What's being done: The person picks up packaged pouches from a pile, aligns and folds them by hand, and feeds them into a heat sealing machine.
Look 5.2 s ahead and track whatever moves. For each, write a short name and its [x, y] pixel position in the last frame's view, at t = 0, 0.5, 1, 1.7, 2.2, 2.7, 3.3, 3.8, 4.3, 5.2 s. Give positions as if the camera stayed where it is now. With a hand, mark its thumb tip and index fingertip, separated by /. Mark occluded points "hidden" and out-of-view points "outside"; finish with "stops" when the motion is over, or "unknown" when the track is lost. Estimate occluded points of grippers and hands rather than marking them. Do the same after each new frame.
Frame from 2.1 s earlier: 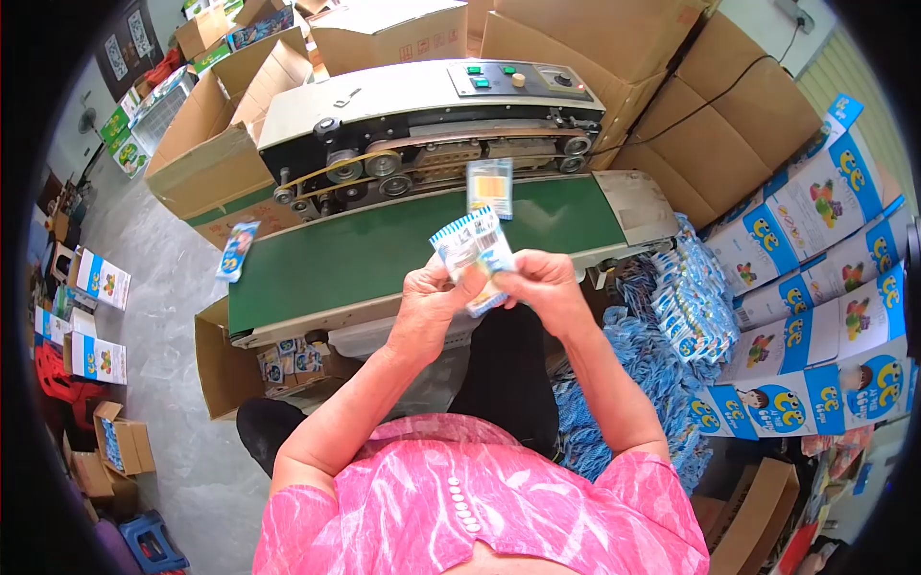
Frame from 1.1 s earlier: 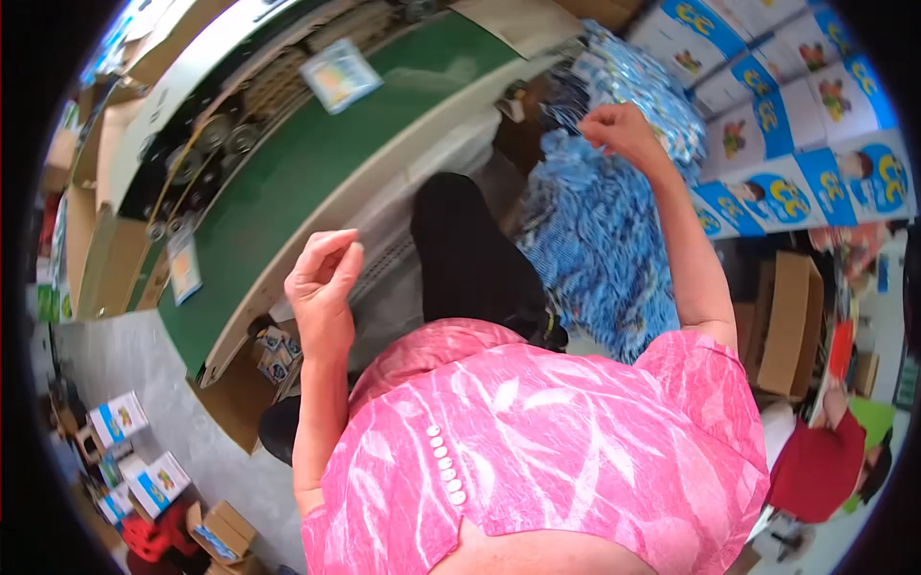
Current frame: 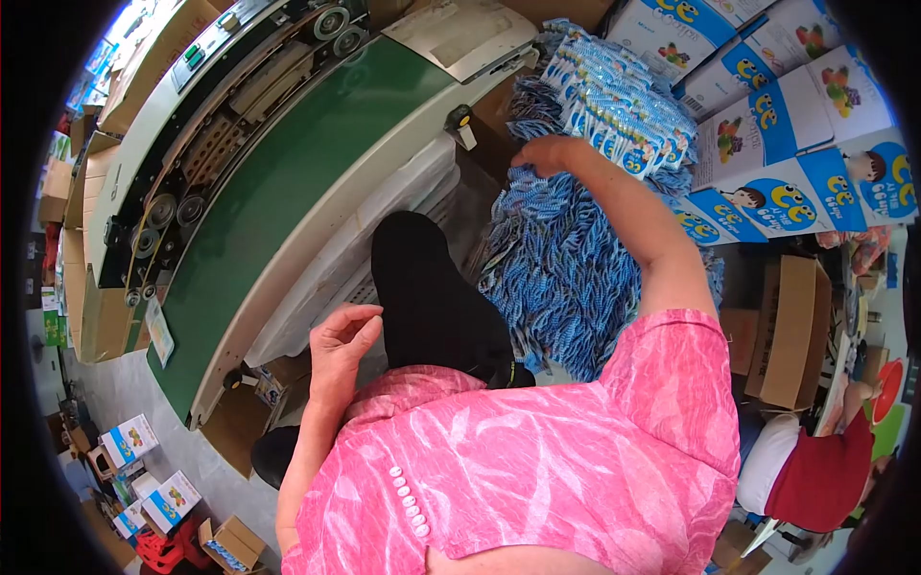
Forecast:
bunch of blue and white snack pouches: [538, 180] [546, 148] [545, 149] [260, 263] [242, 268] [210, 284] [208, 268] [220, 268] [213, 273] [202, 276]
blue and white snack pouch: hidden hidden hidden [318, 242] [389, 28] [290, 96] [290, 96] [290, 96] [290, 96] hidden
blue and white snack pouch: hidden hidden hidden hidden hidden hidden [121, 335] [127, 335] [308, 56] [73, 344]
left hand: [379, 325]/[379, 312] [389, 318]/[389, 307] [432, 305]/[408, 249] [301, 281]/[279, 244] [281, 287]/[259, 252] [242, 293]/[223, 263] [230, 262]/[221, 240] [250, 277]/[235, 252] [241, 281]/[223, 256] [228, 277]/[224, 250]
right hand: [539, 174]/[517, 170] [560, 146]/[539, 136] [568, 131]/[543, 120] [335, 277]/[327, 248] [395, 36]/[396, 43] [317, 98]/[329, 90] [281, 230]/[279, 221] [279, 228]/[275, 226] [373, 40]/[374, 47] [371, 43]/[373, 52]

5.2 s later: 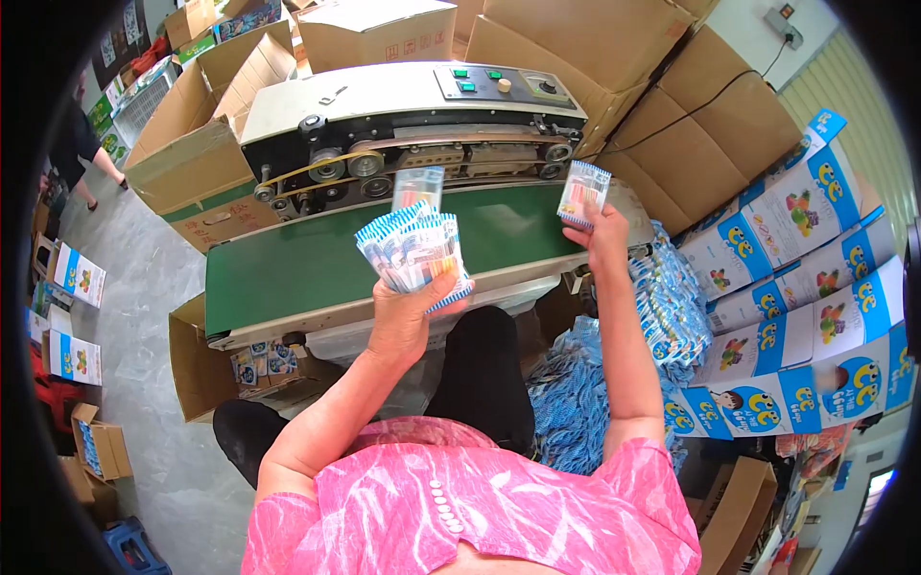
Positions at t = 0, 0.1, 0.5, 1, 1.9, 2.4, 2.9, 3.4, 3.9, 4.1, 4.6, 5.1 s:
bunch of blue and white snack pouches: [414, 254] [419, 258] [411, 254] [423, 259] [241, 299] [314, 283] [366, 274] [362, 273] [320, 290] [342, 308] [425, 360] [414, 340]
blue and white snack pouch: [583, 196] [582, 190] [514, 188] [514, 188] hidden hidden hidden hidden hidden hidden hidden hidden
blue and white snack pouch: hidden hidden hidden hidden hidden [372, 250] [573, 183] [495, 192] [396, 228] [368, 250] [433, 315] [447, 283]
left hand: [452, 276]/[443, 253] [456, 281]/[446, 255] [445, 277]/[433, 254] [462, 292]/[450, 263] [263, 322]/[262, 281] [343, 312]/[343, 265] [404, 300]/[402, 268] [397, 294]/[392, 267] [358, 309]/[349, 274] [370, 332]/[357, 289] [429, 377]/[437, 334] [443, 370]/[441, 325]
right hand: [587, 197]/[578, 200] [583, 188]/[576, 191] [512, 226]/[513, 224] [468, 269]/[471, 260] [287, 272]/[285, 261] [391, 271]/[390, 266] [577, 193]/[574, 194] [503, 201]/[505, 203] [411, 245]/[410, 247] [395, 291]/[387, 285] [424, 302]/[428, 291] [454, 312]/[450, 295]

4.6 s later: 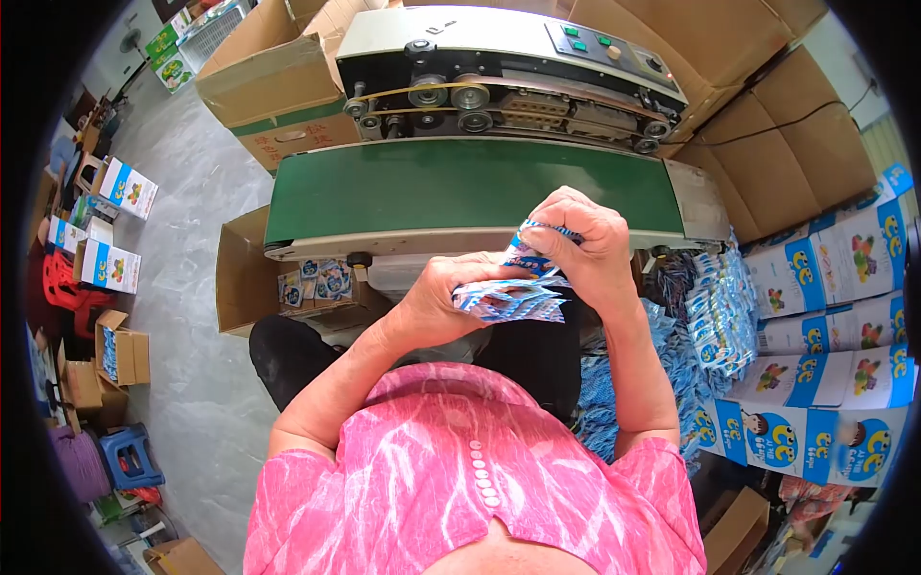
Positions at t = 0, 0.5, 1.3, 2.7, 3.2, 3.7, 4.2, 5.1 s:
bunch of blue and white snack pouches: [509, 299] [502, 275] [495, 257] [521, 189] [512, 208] [500, 183] [525, 203] [535, 204]
blue and white snack pouch: [535, 250] [550, 223] [638, 156] [361, 138] hidden hidden hidden hidden
blue and white snack pouch: hidden hidden hidden [631, 193] [652, 157] [579, 139] stops
blue and white snack pouch: hidden hidden hidden hidden hidden [555, 195] [666, 163] [522, 133]
left hand: [508, 317]/[528, 274] [525, 313]/[531, 266] [522, 295]/[518, 252] [554, 208]/[545, 188] [538, 229]/[529, 205] [544, 206]/[539, 191] [551, 218]/[552, 207] [556, 215]/[557, 204]
right hand: [525, 237]/[531, 226] [548, 256]/[545, 238] [641, 161]/[638, 170] [632, 212]/[626, 209] [665, 165]/[660, 168] [567, 215]/[564, 209] [672, 172]/[668, 173] [691, 183]/[680, 187]

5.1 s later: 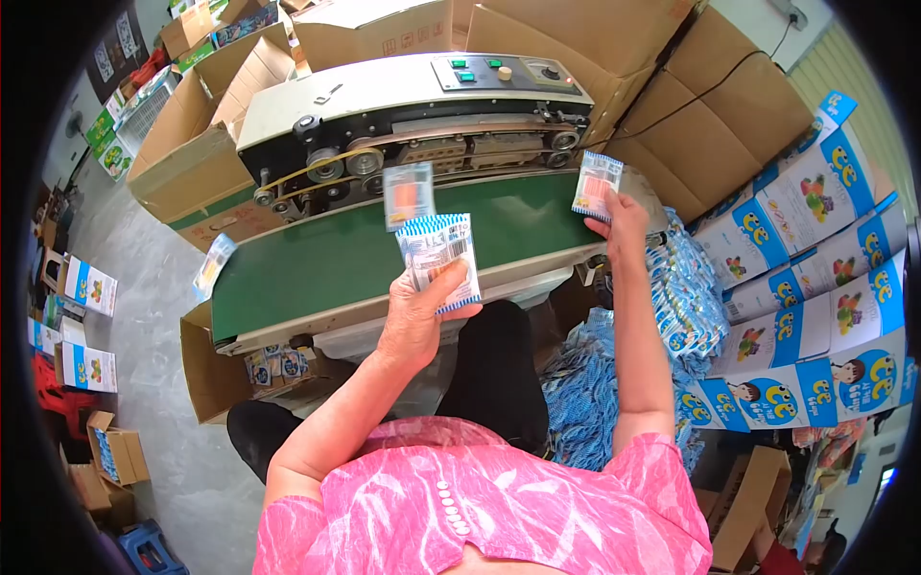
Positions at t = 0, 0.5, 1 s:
blue and white snack pouch: [597, 187] [521, 178] [521, 178]
left hand: [459, 268]/[460, 255] [438, 259]/[445, 246] [446, 264]/[453, 254]
right hand: [610, 186]/[600, 193] [532, 210]/[527, 209] [598, 205]/[586, 205]

